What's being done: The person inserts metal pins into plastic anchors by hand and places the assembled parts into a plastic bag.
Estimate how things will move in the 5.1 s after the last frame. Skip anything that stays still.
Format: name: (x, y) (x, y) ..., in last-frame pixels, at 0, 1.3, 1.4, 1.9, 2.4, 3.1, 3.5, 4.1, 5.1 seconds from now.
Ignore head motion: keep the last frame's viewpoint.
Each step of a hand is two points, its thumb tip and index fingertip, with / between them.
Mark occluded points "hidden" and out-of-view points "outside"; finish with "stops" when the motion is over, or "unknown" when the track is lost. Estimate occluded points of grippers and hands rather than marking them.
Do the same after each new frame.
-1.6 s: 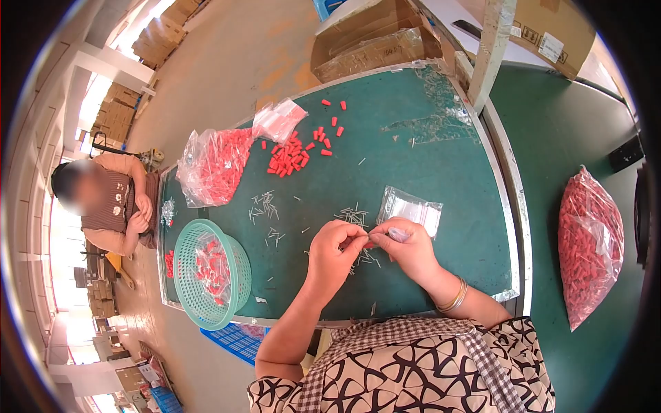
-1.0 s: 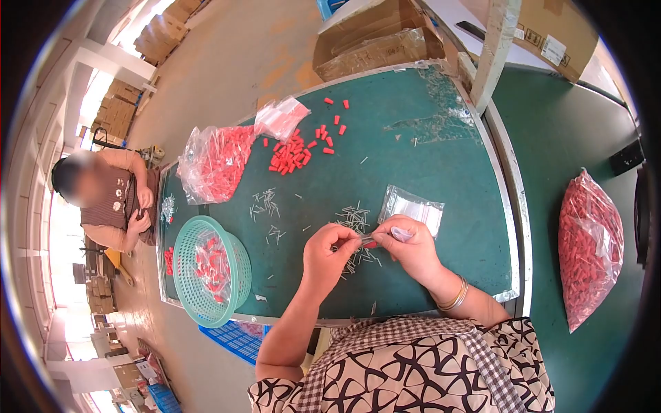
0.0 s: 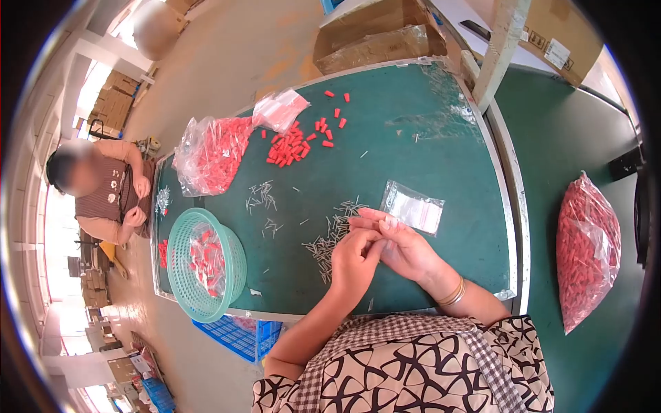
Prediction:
folded bunch of small clear bags: (390, 227) (399, 233) (392, 244) (391, 239) (388, 243) (384, 248) (385, 250) (384, 247) (377, 256)
small empty clear zip bag: hidden (356, 245) (360, 250) (366, 275) (365, 268) (361, 251) (364, 256) (357, 251) (357, 238)
left hand: (383, 243)/(378, 239) (337, 230)/(337, 228) (347, 231)/(345, 228) (348, 239)/(345, 234) (355, 260)/(355, 255) (351, 242)/(351, 239) (357, 243)/(358, 241) (352, 238)/(350, 234) (355, 248)/(353, 244)
right hand: (387, 221)/(361, 212) (376, 232)/(375, 215) (369, 243)/(366, 225) (372, 235)/(367, 229) (367, 246)/(363, 238) (364, 251)/(366, 245) (363, 248)/(367, 249) (365, 251)/(364, 248) (365, 252)/(370, 250)

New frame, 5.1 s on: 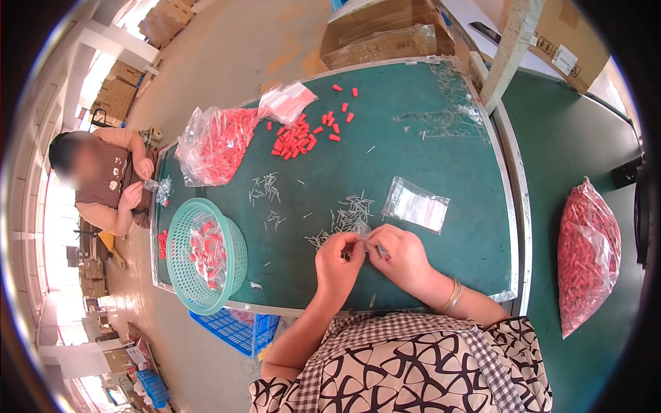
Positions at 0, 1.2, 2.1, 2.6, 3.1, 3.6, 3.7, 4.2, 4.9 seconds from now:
folded bunch of small clear bags: (382, 251) (392, 238) (385, 251) (383, 250) (384, 254) (378, 259) (378, 258) (386, 251) (386, 250)
small empty clear zip bag: (362, 232) (364, 240) (361, 230) (365, 230) (373, 229) (354, 249) (355, 249) (367, 249) (368, 248)
left hand: (360, 243)/(358, 238) (354, 236)/(351, 226) (357, 247)/(356, 241) (358, 247)/(357, 245) (363, 244)/(360, 227) (354, 250)/(347, 217) (355, 252)/(349, 215) (341, 239)/(335, 219) (328, 228)/(328, 223)
right hand: (370, 247)/(375, 244) (369, 239)/(368, 244) (369, 249)/(376, 247) (369, 251)/(376, 249) (371, 252)/(380, 250) (365, 270)/(353, 239) (365, 270)/(353, 239) (362, 268)/(357, 236) (363, 267)/(360, 236)

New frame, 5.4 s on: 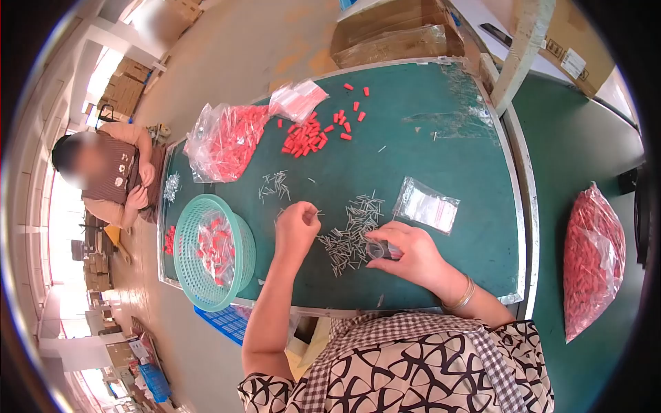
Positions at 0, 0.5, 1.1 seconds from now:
pinch of thin metal pins: (318, 214) (328, 220) (343, 228)
left hand: (314, 219)/(312, 210) (313, 213)/(312, 212) (347, 232)/(346, 230)

